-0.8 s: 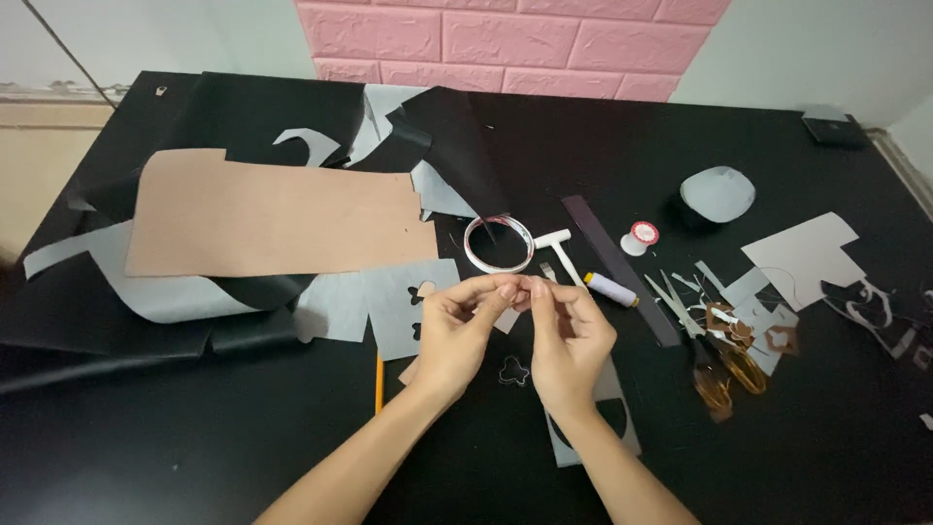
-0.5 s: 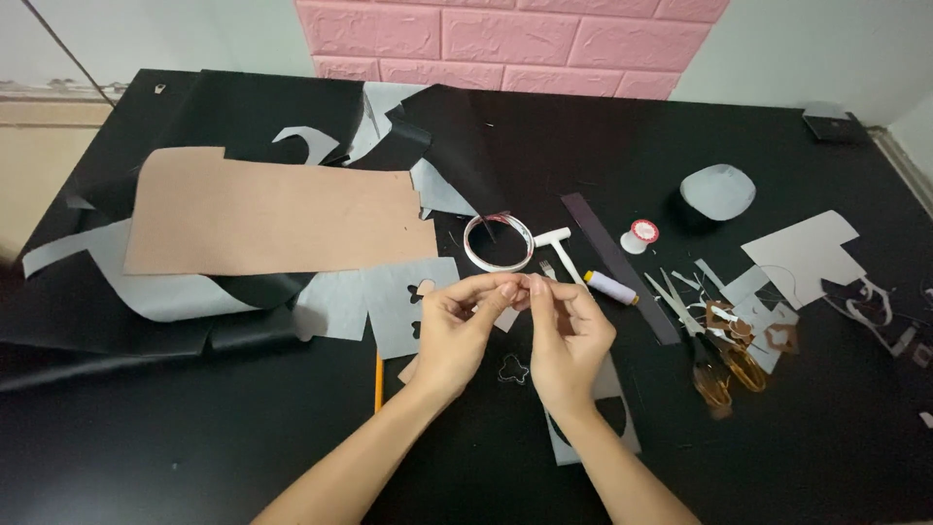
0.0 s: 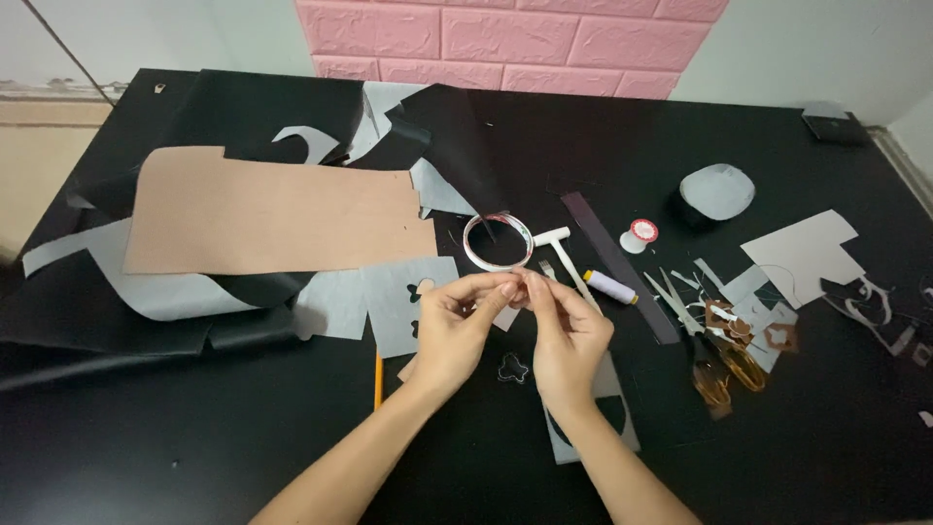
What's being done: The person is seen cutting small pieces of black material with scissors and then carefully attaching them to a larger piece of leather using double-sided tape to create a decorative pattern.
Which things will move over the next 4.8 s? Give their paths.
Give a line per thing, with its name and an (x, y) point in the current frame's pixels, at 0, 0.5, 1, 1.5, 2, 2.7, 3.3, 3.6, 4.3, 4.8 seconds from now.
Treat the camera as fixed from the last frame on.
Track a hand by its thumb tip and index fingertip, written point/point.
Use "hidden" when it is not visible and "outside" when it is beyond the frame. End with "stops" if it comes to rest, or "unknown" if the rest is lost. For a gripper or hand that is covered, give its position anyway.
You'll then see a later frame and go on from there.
white thread spool with yellow ends: (612, 287) (612, 287) (612, 287) (612, 287) (610, 293) (609, 299) hidden hidden (610, 361) (610, 361)
needle with white thread: (519, 280) (517, 278) (525, 281) (520, 286) (525, 280) (532, 249) (485, 252) (485, 265) (472, 292) (471, 296)
left hand: (526, 279)/(527, 268) (522, 281)/(525, 270) (506, 290)/(512, 278) (498, 290)/(503, 272) (485, 288)/(493, 270) (450, 249)/(436, 230) (377, 215)/(356, 197) (359, 217)/(344, 206) stops
right hand: (526, 278)/(517, 270) (521, 280)/(515, 265) (591, 263)/(582, 252) (556, 281)/(569, 252) (585, 267)/(577, 278) (649, 259)/(638, 265) (595, 276)/(583, 289) (579, 313)/(575, 305) (714, 366)/(717, 315) (730, 378)/(733, 331)

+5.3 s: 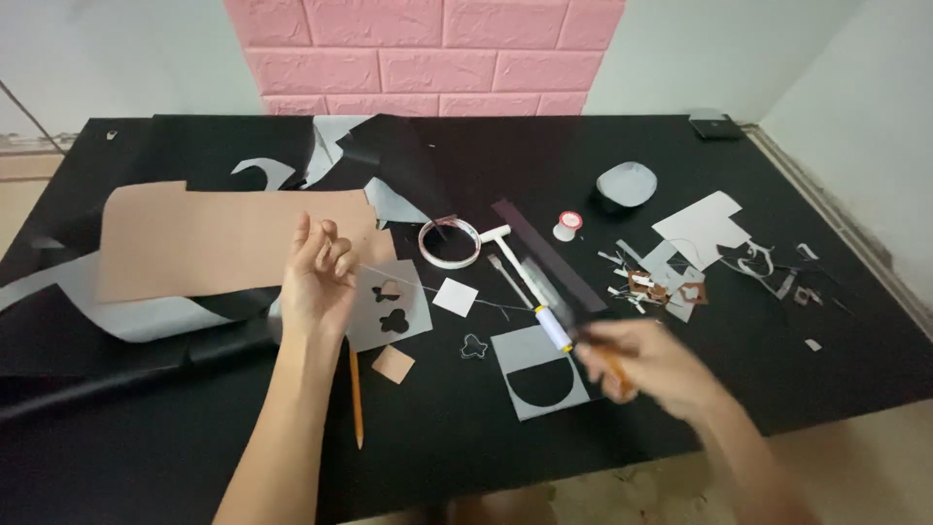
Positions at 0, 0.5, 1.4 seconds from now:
scissors with amber handles: (580, 338) (567, 353) (556, 332)
needle with white thread: (427, 287) (425, 283) (369, 280)
left hand: (321, 222)/(303, 215) (315, 224)/(300, 216) (294, 219)/(282, 214)
right hand: (585, 352)/(574, 340) (558, 361)/(546, 366) (543, 327)/(548, 348)

